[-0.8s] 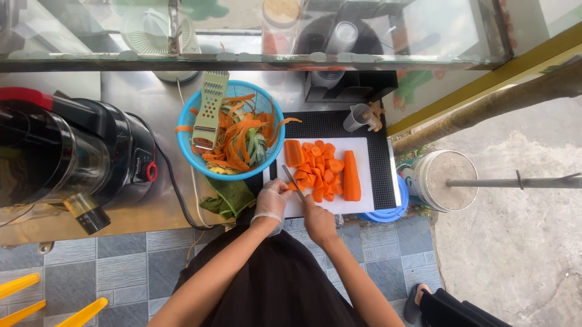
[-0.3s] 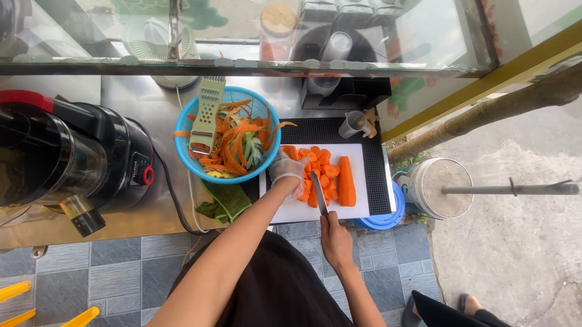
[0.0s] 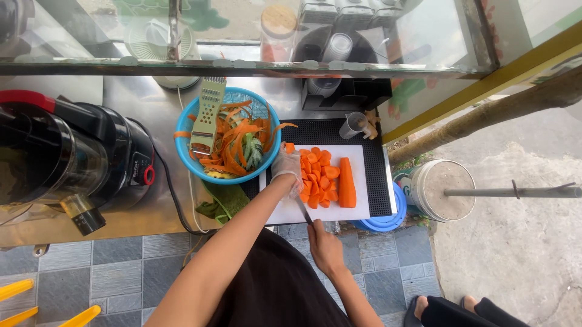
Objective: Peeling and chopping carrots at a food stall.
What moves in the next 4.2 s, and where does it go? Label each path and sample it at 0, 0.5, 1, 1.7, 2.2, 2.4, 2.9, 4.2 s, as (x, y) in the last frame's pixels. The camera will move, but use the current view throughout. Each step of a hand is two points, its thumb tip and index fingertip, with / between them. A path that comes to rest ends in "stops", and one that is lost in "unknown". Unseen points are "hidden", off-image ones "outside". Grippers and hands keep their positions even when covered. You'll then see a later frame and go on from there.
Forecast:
kitchen knife: (305, 213) (300, 180) (294, 195) (299, 195) (299, 180) (297, 191) (301, 180) (290, 183)
short thick carrot chunk: (288, 149) (284, 186) (281, 190) (284, 194) (286, 186) (285, 187) (290, 190) (284, 190)
left hand: (298, 153)/(283, 144) (290, 194)/(284, 177) (285, 208)/(275, 181) (287, 205)/(283, 187) (293, 197)/(277, 183) (291, 203)/(279, 183) (290, 203)/(289, 183) (295, 199)/(282, 187)
right hand: (309, 228)/(315, 228) (305, 196)/(311, 197) (305, 219)/(307, 214) (308, 215)/(313, 213) (305, 202)/(312, 202) (307, 213)/(311, 210) (308, 202)/(315, 200) (300, 204)/(304, 197)

